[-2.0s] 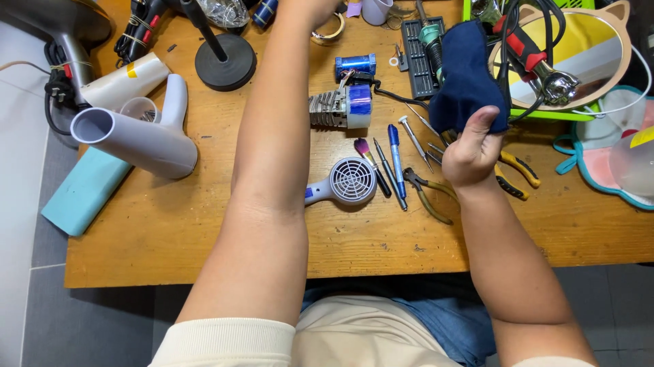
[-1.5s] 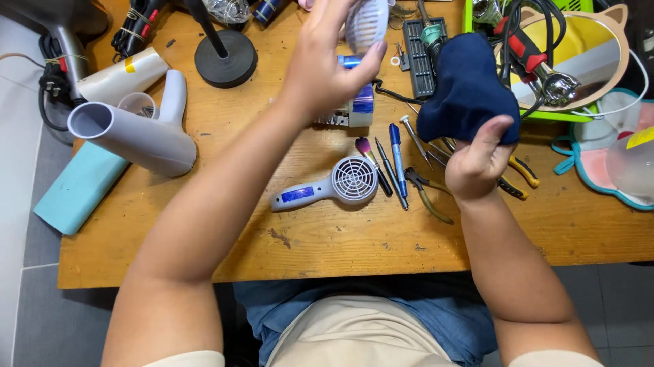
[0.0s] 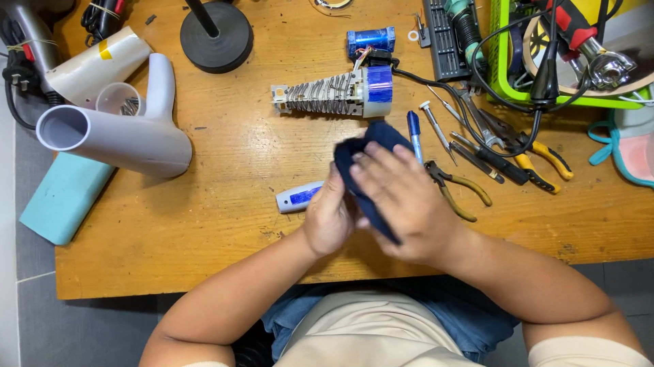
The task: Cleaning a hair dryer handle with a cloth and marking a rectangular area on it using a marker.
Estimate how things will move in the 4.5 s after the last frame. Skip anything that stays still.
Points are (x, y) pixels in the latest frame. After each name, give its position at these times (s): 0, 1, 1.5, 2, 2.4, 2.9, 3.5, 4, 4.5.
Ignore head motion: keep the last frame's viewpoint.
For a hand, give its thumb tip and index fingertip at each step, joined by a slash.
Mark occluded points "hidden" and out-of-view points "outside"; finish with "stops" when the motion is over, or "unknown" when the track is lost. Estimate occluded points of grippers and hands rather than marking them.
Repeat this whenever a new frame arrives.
navy blue cloth: (366, 168) (396, 181) (411, 177) (381, 176) (359, 183) (342, 191) (322, 201) (342, 191) (368, 167)
round lavender slotted vent cap: hidden (357, 163) (378, 168) (346, 173) (346, 200) (334, 182) (320, 161) hidden hidden
left hand: (338, 165)/(368, 130) (384, 195)/(355, 122) (393, 195)/(375, 130) (332, 180)/(348, 128) (326, 172)/(362, 134) (340, 211)/(343, 173) (290, 173)/(317, 114) (323, 196)/(354, 141) (345, 211)/(398, 185)
right hand: (359, 225)/(351, 169) (388, 198)/(382, 183) (411, 159)/(412, 156) (378, 225)/(371, 184) (352, 245)/(347, 187) (348, 283)/(342, 194) (389, 298)/(341, 200) (359, 227)/(350, 184) (362, 231)/(349, 190)

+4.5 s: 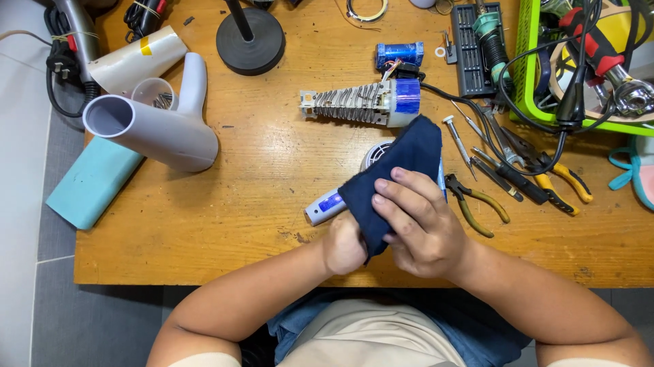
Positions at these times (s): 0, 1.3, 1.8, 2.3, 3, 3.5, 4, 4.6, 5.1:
navy blue cloth: (393, 178) (491, 213) (475, 204) (458, 203) (401, 185) (379, 185) (381, 191) (378, 203) (381, 201)
round lavender slotted vent cap: hidden (471, 235) (462, 230) hidden hidden hidden hidden (366, 185) (365, 183)
lavender hair dryer handle with round grille: (345, 195) (345, 195) (343, 166) (327, 153) stops
left hand: (368, 219)/(420, 198) (437, 263)/(458, 218) (335, 183)/(331, 161) (428, 222)/(449, 221) (375, 159)/(415, 169) (354, 173)/(378, 141) (353, 179)/(380, 142) (335, 191)/(378, 140) (332, 184)/(386, 145)
right hand: (383, 240)/(373, 199) (528, 212)/(519, 216) (514, 187)/(506, 208) (480, 220)/(481, 205) (424, 195)/(410, 181) (384, 240)/(378, 175) (377, 222)/(370, 200) (387, 224)/(366, 218) (387, 230)/(362, 220)

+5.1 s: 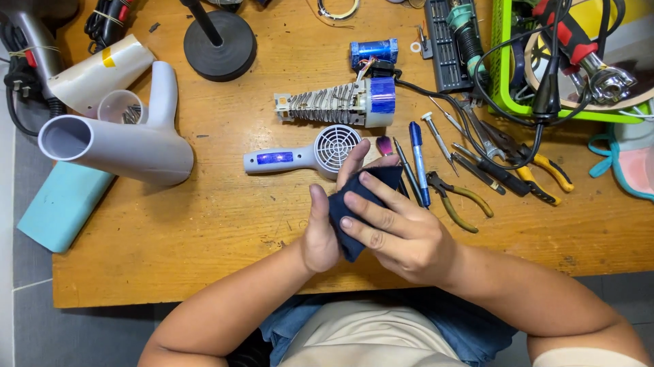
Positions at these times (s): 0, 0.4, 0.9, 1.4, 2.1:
navy blue cloth: (360, 207) (364, 189) (367, 192) (420, 138) (410, 87)
round lavender slotted vent cap: (343, 187) (343, 185) (342, 182) (308, 174) (328, 173)
left hand: (309, 191)/(364, 146) (304, 160)/(383, 148) (327, 171)/(359, 151) (308, 164)/(304, 134) (314, 149)/(358, 147)
right hand: (367, 236)/(342, 227) (350, 237)/(331, 197) (372, 226)/(352, 206) (452, 145)/(429, 117) (393, 195)/(389, 175)

